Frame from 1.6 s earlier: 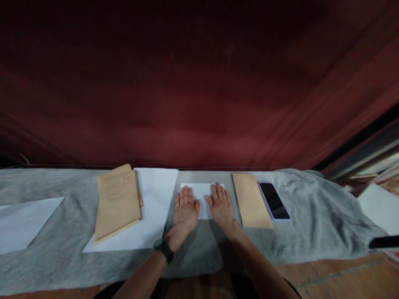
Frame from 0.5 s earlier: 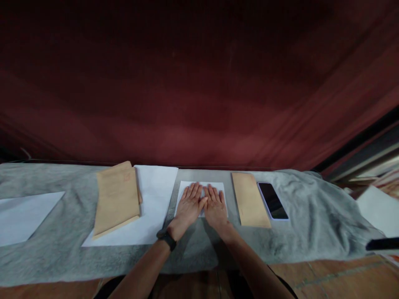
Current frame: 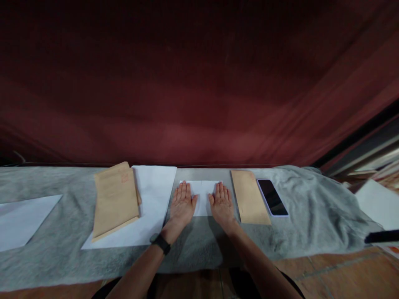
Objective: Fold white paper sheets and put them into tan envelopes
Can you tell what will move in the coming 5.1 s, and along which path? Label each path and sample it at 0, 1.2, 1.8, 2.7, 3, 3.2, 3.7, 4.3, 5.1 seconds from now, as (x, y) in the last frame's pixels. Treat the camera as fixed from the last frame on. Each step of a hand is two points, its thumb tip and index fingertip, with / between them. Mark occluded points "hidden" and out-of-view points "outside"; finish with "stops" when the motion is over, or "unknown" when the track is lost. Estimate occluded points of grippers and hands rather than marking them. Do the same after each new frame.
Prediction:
left hand: (195, 197)/(187, 185) (194, 200)/(189, 188) (193, 212)/(196, 197) (197, 198)/(199, 186) (196, 196)/(193, 184) (194, 196)/(189, 183) (192, 199)/(185, 186) (196, 209)/(198, 193) (190, 207)/(186, 193)
right hand: (211, 196)/(218, 185) (211, 194)/(218, 183) (199, 210)/(201, 197) (201, 194)/(202, 185) (207, 193)/(211, 182) (209, 192)/(217, 182) (216, 193)/(223, 182) (203, 205)/(206, 191) (214, 204)/(222, 190)

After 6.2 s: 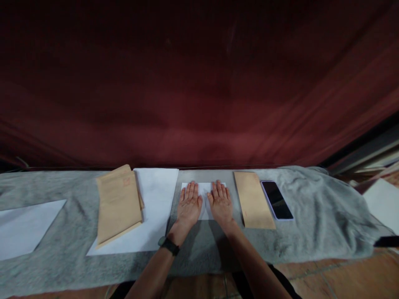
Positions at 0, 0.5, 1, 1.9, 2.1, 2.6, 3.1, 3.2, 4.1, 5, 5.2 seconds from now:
left hand: (198, 198)/(197, 186) (194, 202)/(187, 190) (187, 202)/(181, 188) (190, 204)/(183, 184) (187, 204)/(181, 184) (184, 205)/(182, 191) (199, 211)/(201, 196) (199, 210)/(198, 195) (203, 220)/(206, 204) (205, 208)/(204, 193) (203, 208)/(204, 194)
right hand: (210, 195)/(214, 184) (217, 197)/(225, 186) (198, 223)/(200, 202) (230, 199)/(227, 192) (227, 205)/(228, 195) (229, 206)/(226, 195) (203, 208)/(205, 196) (207, 208)/(210, 195) (213, 199)/(216, 188) (210, 191)/(207, 184) (208, 194)/(205, 185)

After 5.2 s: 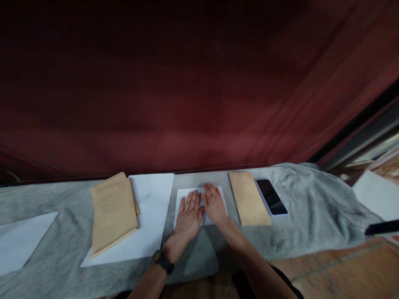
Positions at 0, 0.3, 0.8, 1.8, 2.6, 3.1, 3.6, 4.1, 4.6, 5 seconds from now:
left hand: (200, 210)/(200, 196) (197, 209)/(200, 195) (192, 206)/(186, 193) (190, 225)/(184, 207) (197, 204)/(197, 192) (195, 203)/(193, 191) (191, 206)/(186, 193) (195, 216)/(191, 201) (186, 214)/(180, 200) (194, 215)/(191, 200)
right hand: (203, 196)/(201, 188) (200, 206)/(201, 195) (211, 205)/(215, 192) (214, 222)/(220, 205) (200, 203)/(202, 192) (204, 200)/(211, 188) (210, 200)/(217, 189) (206, 213)/(209, 198) (209, 212)/(214, 197) (210, 210)/(214, 196)

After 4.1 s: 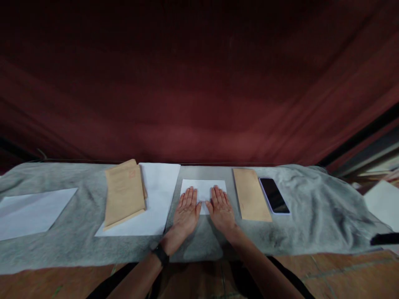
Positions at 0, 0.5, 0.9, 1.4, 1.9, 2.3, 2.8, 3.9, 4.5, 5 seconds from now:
left hand: (198, 205)/(195, 191) (189, 202)/(184, 189) (196, 204)/(195, 190) (201, 199)/(203, 187) (197, 197)/(191, 185) (190, 198)/(186, 186) unknown
right hand: (208, 203)/(213, 190) (211, 203)/(217, 189) (213, 201)/(217, 189) (204, 195)/(205, 187) (211, 196)/(216, 185) (215, 197)/(220, 186) (214, 198)/(217, 185) (219, 212)/(204, 202) (216, 203)/(212, 202) (220, 204)/(216, 201)

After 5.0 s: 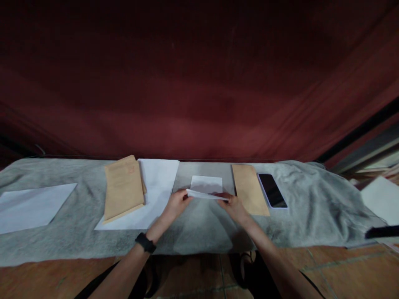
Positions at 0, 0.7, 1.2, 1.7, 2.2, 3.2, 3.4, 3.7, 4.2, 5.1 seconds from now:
right hand: (218, 199)/(214, 196) (220, 194)/(222, 185) (221, 195)/(225, 182) (220, 194)/(223, 182) (207, 190)/(210, 182) (210, 201)/(210, 188) (211, 202)/(210, 189) (219, 187)/(215, 187) (219, 184)/(219, 181) (204, 191)/(203, 182)

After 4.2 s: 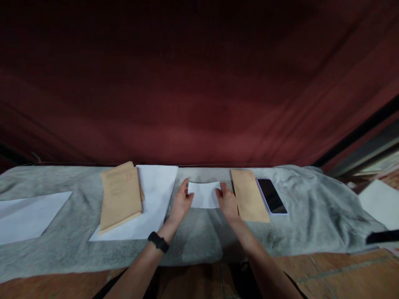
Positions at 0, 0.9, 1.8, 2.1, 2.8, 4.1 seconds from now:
left hand: (192, 194)/(188, 179) (201, 205)/(205, 190) (195, 205)/(189, 192) (207, 203)/(207, 190) (198, 200)/(198, 187) (202, 219)/(204, 202)
right hand: (218, 190)/(218, 186) (204, 197)/(203, 188) (209, 207)/(214, 192) (214, 205)/(213, 194) (202, 197)/(205, 187) (202, 216)/(203, 201)

